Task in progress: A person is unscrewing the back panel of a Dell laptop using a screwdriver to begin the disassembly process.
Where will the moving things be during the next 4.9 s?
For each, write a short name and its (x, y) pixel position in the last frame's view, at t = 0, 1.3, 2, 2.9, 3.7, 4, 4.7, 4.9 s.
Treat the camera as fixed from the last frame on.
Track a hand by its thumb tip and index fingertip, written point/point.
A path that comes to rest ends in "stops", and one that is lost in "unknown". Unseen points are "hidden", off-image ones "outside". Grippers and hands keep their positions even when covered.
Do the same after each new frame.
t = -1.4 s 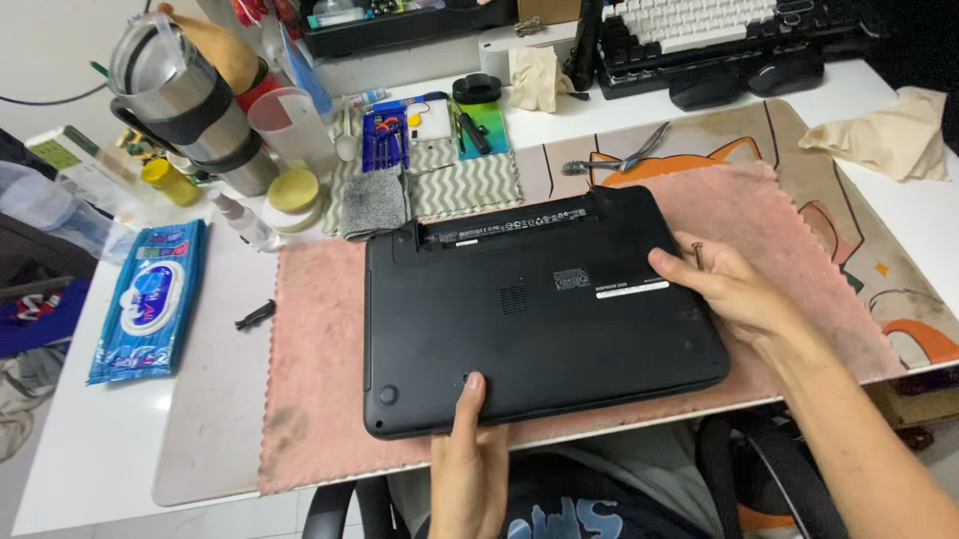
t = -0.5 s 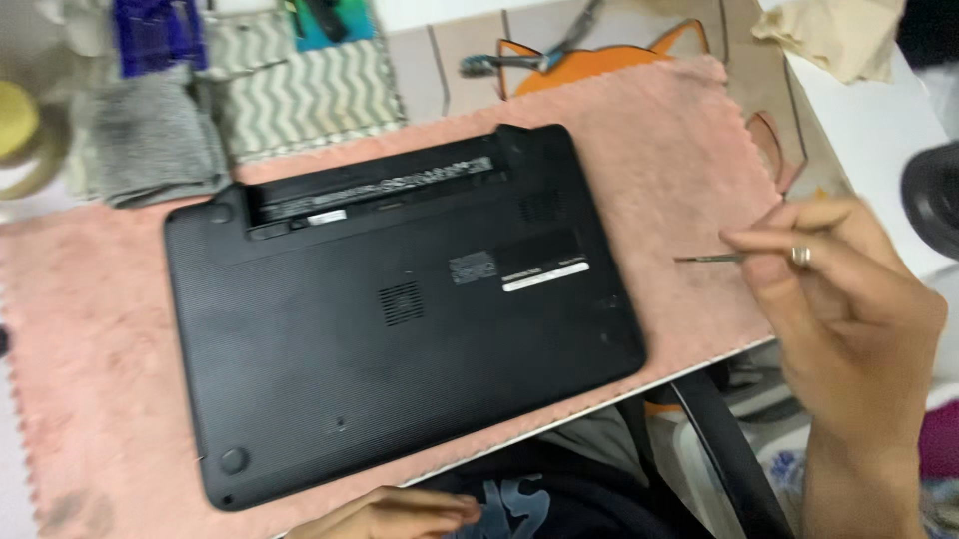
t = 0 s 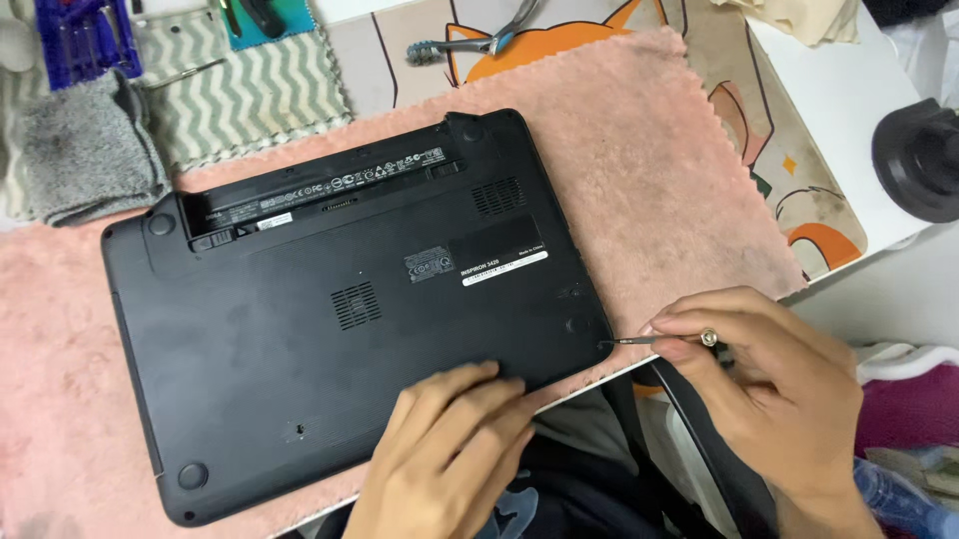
small silver precision screwdriver: (665, 340) (622, 357) (639, 352) (657, 348) (646, 353) (640, 363) (683, 357) (714, 344)
left hand: (534, 425)/(542, 396) (578, 381)/(565, 355) (581, 383)/(572, 354) (582, 386)/(569, 359) (615, 362)/(609, 344) (609, 362)/(601, 348) (613, 359)/(604, 352) (609, 368)/(594, 365)
right hand: (659, 333)/(659, 329) (625, 360)/(650, 376) (639, 346)/(641, 339) (637, 350)/(653, 333) (665, 341)/(655, 323) (654, 353)/(650, 331) (707, 342)/(716, 311) (741, 330)/(753, 306)

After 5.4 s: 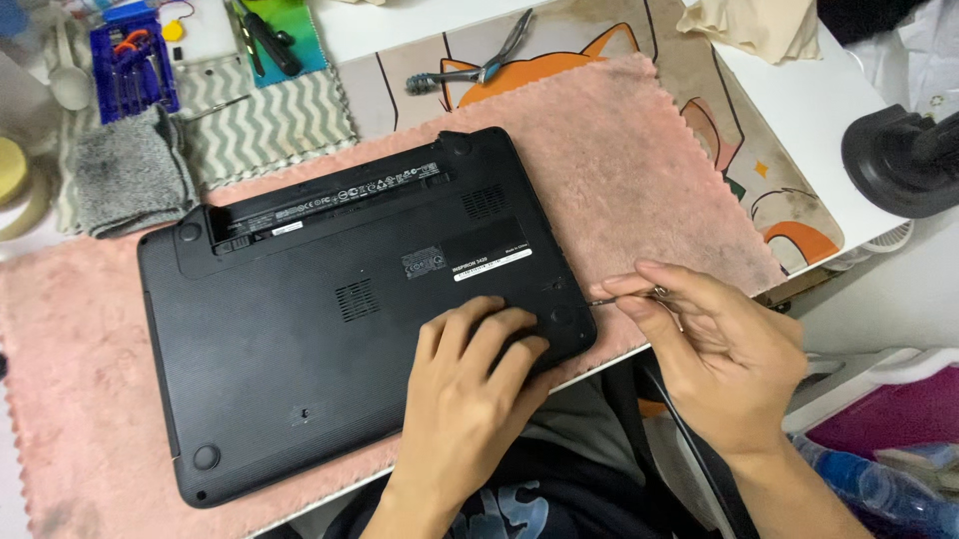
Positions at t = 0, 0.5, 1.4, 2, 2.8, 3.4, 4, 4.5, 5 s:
small silver precision screwdriver: (626, 296) (590, 262) (567, 267) (577, 264) (568, 275) (569, 256) (574, 248) stops
left hand: (566, 365)/(541, 344) (549, 348)/(539, 363) (551, 356)/(533, 333) (554, 367)/(539, 336) (552, 373)/(542, 335) (372, 158)/(366, 158) (298, 48)/(272, 38) (260, 61)/(248, 62) (284, 22)/(278, 16)
right hand: (628, 297)/(638, 269) (592, 267)/(608, 239) (571, 263)/(587, 254) (584, 254)/(603, 241) (577, 252)/(567, 247) (566, 248)/(573, 211) (581, 239)/(575, 212) (581, 249)/(578, 209) (589, 245)/(556, 211)

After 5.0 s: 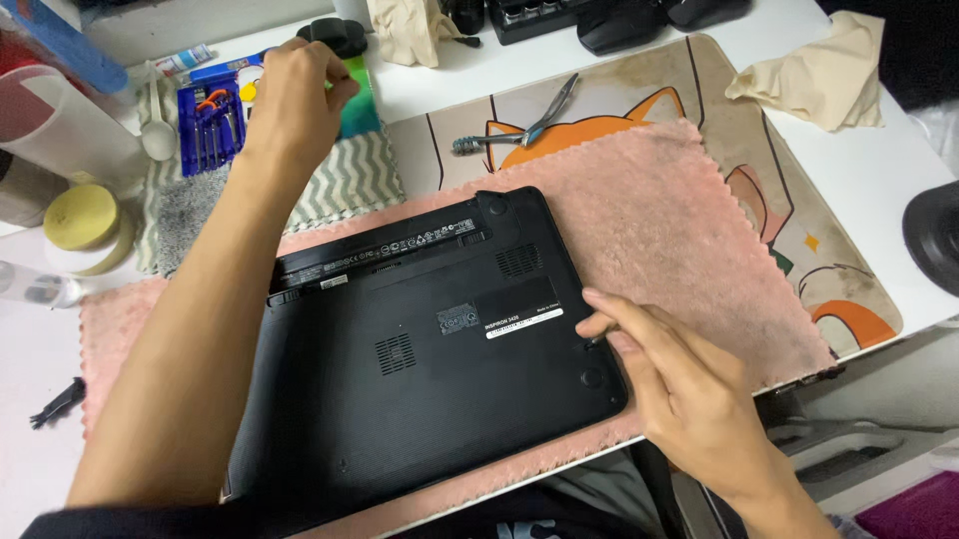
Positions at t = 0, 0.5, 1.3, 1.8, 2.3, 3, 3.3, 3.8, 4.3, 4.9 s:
small silver precision screwdriver: (604, 334) (617, 334) (635, 334) (628, 327) (658, 325) (676, 317) (631, 337) (618, 340) (603, 347) (612, 339)
small round metal magnet: hidden (517, 359) (615, 399) (548, 345) (583, 349) (578, 341) (575, 346) (576, 346) (573, 346) (583, 343)
left hand: (346, 86)/(342, 80) (523, 375)/(518, 357) (622, 409)/(614, 388) (554, 355)/(559, 333) (584, 363)/(590, 342) (582, 354)/(589, 337) (577, 359)/(586, 336) (578, 360)/(588, 335) (581, 356)/(582, 341) (581, 355)/(588, 334)
right hand: (623, 335)/(592, 299) (619, 331)/(613, 295) (614, 341)/(620, 306) (607, 335)/(621, 301) (660, 316)/(667, 288) (689, 303)/(698, 280) (627, 335)/(628, 311) (627, 336)/(606, 308) (635, 338)/(597, 317) (625, 339)/(610, 304)

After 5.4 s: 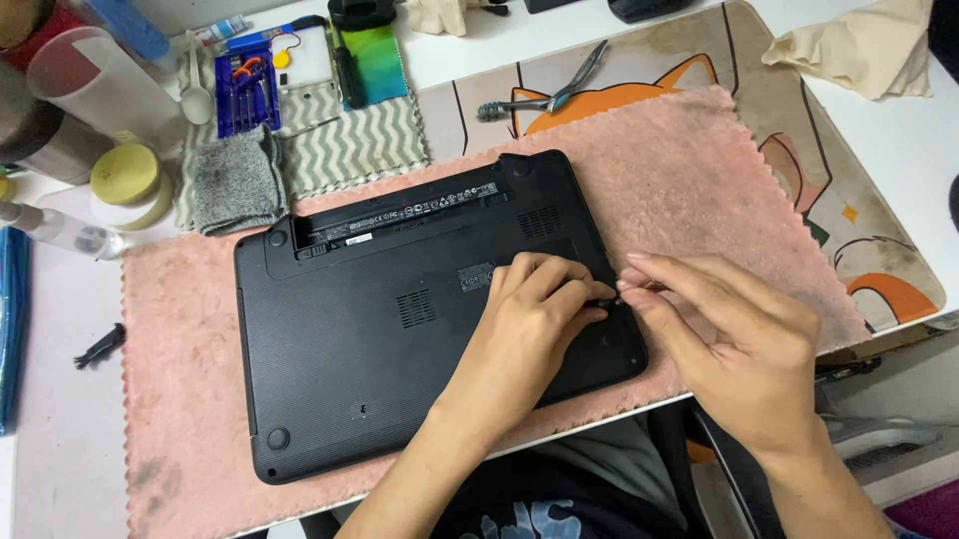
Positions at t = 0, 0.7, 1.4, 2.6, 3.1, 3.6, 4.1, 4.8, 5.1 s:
small silver precision screwdriver: (632, 287) (645, 287) (628, 290) (652, 275) (722, 274) (634, 346) (379, 409) (359, 407) (334, 415)
small round metal magnet: (604, 302) (602, 298) (599, 303) (605, 305) (597, 290) (373, 318) (203, 356) (212, 368) (223, 363)
left hand: (602, 314)/(607, 294) (600, 311)/(611, 292) (599, 313)/(612, 293) (600, 311)/(613, 294) (593, 300)/(604, 281) (382, 335)/(358, 324) (212, 370)/(199, 323) (217, 385)/(213, 368) (218, 378)/(219, 364)
right hand: (634, 290)/(633, 261) (667, 279)/(649, 247) (641, 283)/(628, 262) (652, 274)/(661, 221) (723, 268)/(788, 200) (628, 350)/(650, 336) (381, 408)/(379, 394) (357, 414)/(358, 397) (327, 425)/(326, 408)

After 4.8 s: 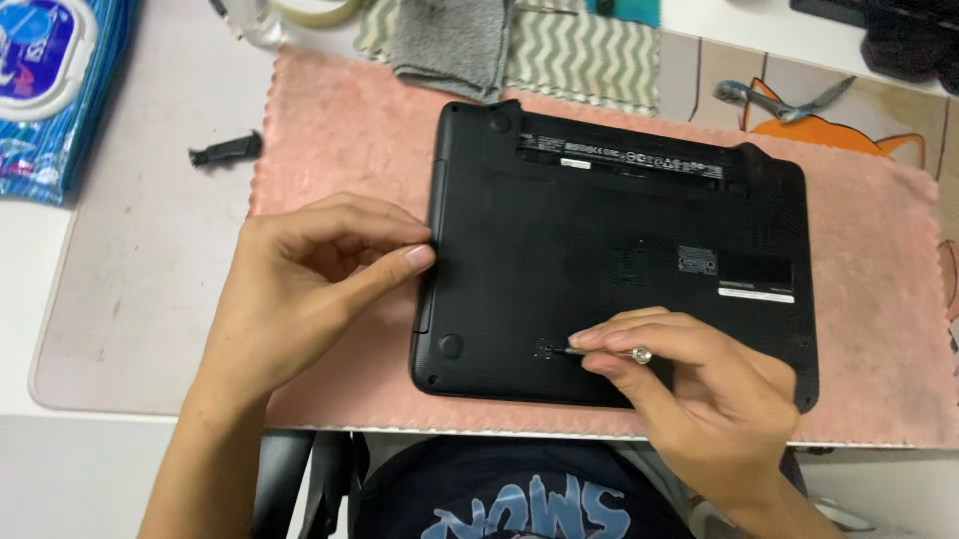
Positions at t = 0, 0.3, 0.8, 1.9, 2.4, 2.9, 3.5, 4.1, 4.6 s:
small silver precision screwdriver: (599, 352) (586, 352) (595, 360) (589, 346) (577, 356) (569, 352) (567, 349) (602, 348) (608, 348)
small round metal magnet: (429, 240) (419, 237) (436, 254) (512, 328) (519, 330) (542, 349) stops
left hand: (428, 261)/(429, 240) (408, 251)/(414, 235) (428, 273)/(435, 249) (515, 355)/(522, 334) (520, 353)/(524, 328) (550, 365)/(551, 350) (552, 368)/(557, 354) (554, 367)/(560, 351) (551, 367)/(565, 347)
right hand: (585, 357)/(610, 342) (564, 358)/(589, 343) (592, 350)/(583, 355) (588, 356)/(573, 304) (578, 365)/(578, 331) (602, 362)/(571, 346) (592, 357)/(570, 335) (589, 350)/(601, 314) (592, 352)/(605, 308)

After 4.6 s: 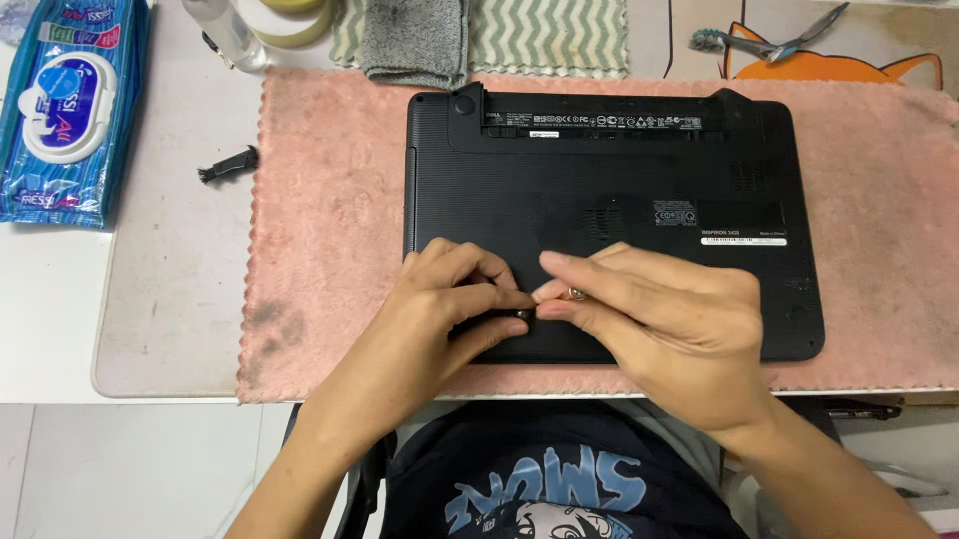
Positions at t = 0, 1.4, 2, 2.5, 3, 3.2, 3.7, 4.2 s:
small silver precision screwdriver: (557, 299) (543, 293) (563, 285) (567, 315) (419, 339) (406, 343) hidden hidden
small round metal magnet: (520, 314) (519, 313) (521, 308) (413, 231) (331, 230) (327, 233) (312, 210) (311, 203)
left hand: (526, 329)/(538, 309) (522, 324)/(531, 307) (522, 318)/(538, 304) (414, 246)/(429, 216) (339, 242)/(351, 220) (337, 246)/(347, 226) (319, 223)/(334, 198) (319, 215)/(335, 181)
right hand: (547, 306)/(547, 262) (541, 291)/(525, 248) (579, 276)/(565, 221) (554, 327)/(582, 311) (414, 353)/(414, 332) (395, 356)/(405, 345) (427, 356)/(444, 360) (474, 358)/(452, 399)

